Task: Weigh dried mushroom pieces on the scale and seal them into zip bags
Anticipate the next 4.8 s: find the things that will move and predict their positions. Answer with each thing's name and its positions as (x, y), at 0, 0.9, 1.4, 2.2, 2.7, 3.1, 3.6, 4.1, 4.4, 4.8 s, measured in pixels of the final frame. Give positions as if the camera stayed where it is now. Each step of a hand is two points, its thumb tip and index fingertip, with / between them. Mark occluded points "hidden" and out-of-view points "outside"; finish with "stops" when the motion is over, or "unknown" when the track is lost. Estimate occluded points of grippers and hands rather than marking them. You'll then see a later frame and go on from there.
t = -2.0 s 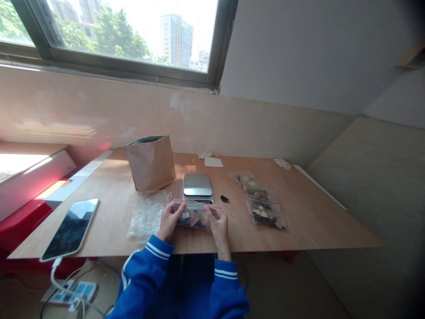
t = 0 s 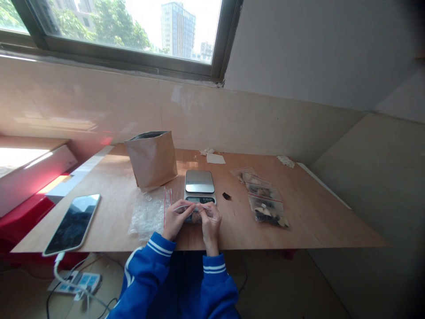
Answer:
filled clear zip bag of mushrooms: (194, 214) (193, 212) (196, 214) (233, 179) stops
brown paper pouch with red label: (153, 160) (153, 160) (153, 160) (153, 160) (153, 160) (153, 160) (153, 160) (161, 169) (175, 180) (169, 185)
small dark mushroom piece: (226, 196) (226, 196) (226, 196) (226, 196) (224, 185) (205, 179) stops
left hand: (195, 206)/(194, 206) (188, 199)/(189, 204) (177, 195)/(187, 204) (178, 195)/(190, 206) (180, 196)/(191, 207) (182, 197)/(192, 209) (162, 159)/(160, 152) (152, 159)/(141, 155) (162, 184)/(159, 179) (166, 201)/(165, 199)
right hand: (200, 204)/(199, 210) (206, 201)/(200, 205) (222, 202)/(206, 211) (246, 165)/(246, 167) (223, 187)/(218, 185) (224, 184)/(221, 179) (228, 193)/(226, 183) (210, 204)/(202, 194) (166, 214)/(158, 195) unknown

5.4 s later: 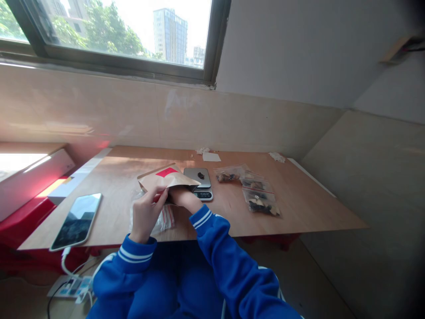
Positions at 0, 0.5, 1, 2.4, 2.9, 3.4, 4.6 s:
dark mushroom chunk: hidden hidden (184, 189) (195, 178) stops
left hand: (167, 192)/(167, 192) (168, 193)/(167, 191) (170, 192)/(170, 190) (157, 189)/(157, 186) (158, 188)/(157, 186) (158, 192)/(158, 189) (160, 186)/(159, 183)
right hand: (162, 189)/(157, 187) (174, 197)/(163, 198) (187, 193)/(178, 189) (203, 179)/(192, 170) (172, 200)/(158, 192) (152, 185)/(145, 182) (200, 184)/(202, 179)

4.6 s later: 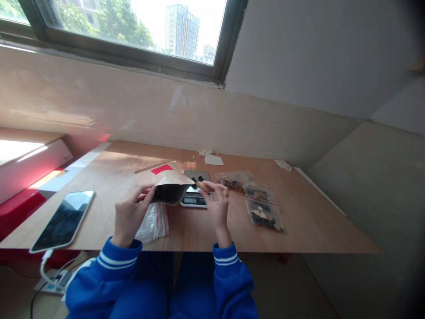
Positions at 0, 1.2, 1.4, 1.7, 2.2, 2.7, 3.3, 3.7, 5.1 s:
bunch of dark mushroom strips: hidden hidden hidden hidden hidden (179, 197) (197, 187) (196, 187) (200, 184)
left hand: (155, 190)/(154, 187) (154, 198)/(154, 195) (154, 199)/(155, 195) (153, 198)/(153, 194) (155, 195)/(156, 191) stops

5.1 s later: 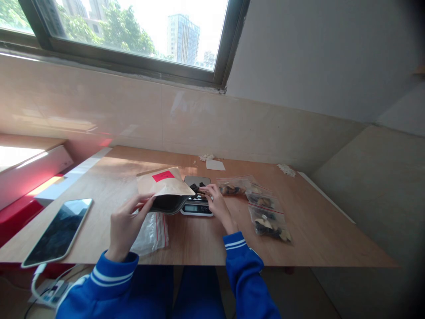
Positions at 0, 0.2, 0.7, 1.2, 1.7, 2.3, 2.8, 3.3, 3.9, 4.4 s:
brown paper pouch with red label: (166, 186) (166, 186) (166, 186) (166, 186) (167, 185) (164, 186) (164, 186) (165, 186) (159, 179) (158, 182)
brown mushroom piece: hidden hidden hidden hidden hidden hidden hidden (171, 208) (200, 180) (198, 178)
left hand: (154, 201)/(153, 198) (153, 201)/(153, 197) (154, 201)/(153, 197) (153, 200)/(153, 197) (159, 205)/(159, 200) (155, 210)/(155, 206) (155, 208)/(155, 205) (159, 205)/(159, 201) (138, 194)/(135, 192) (138, 195)/(136, 193)
right hand: (208, 194)/(199, 189) (208, 194)/(202, 190) (207, 194)/(204, 192) (208, 178)/(208, 180) (172, 215)/(159, 209) unknown

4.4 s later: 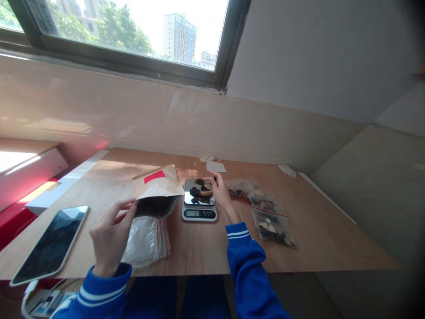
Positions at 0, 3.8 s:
left hand: (138, 204)/(135, 201) (146, 212)/(145, 209)
right hand: (211, 178)/(209, 173) (155, 204)/(150, 199)

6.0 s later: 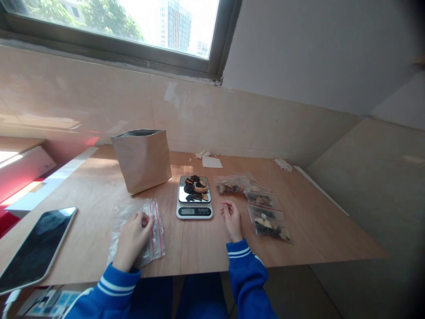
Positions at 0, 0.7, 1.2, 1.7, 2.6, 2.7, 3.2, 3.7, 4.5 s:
brown paper pouch with red label: (143, 161) (147, 162) (162, 182) (142, 162) stops
bunch of dark mushroom strips: (195, 198) (195, 198) (195, 198) (195, 198) (195, 198) (195, 198) (195, 198) (194, 198) (179, 183)
empty clear zip bag: (141, 230) (141, 230) (141, 230) (141, 230) (146, 213) (151, 214) (155, 203) (166, 192) (164, 192)
left hand: (153, 216)/(148, 227) (126, 141)/(129, 137) (147, 188)/(142, 185) unknown
right hand: (224, 203)/(223, 204) (224, 204)/(220, 203) (161, 219)/(149, 206) (153, 246)/(149, 237) (162, 220)/(159, 221) (167, 213)/(163, 222) (204, 198)/(200, 196) (202, 203)/(197, 197) (182, 182)/(178, 183)

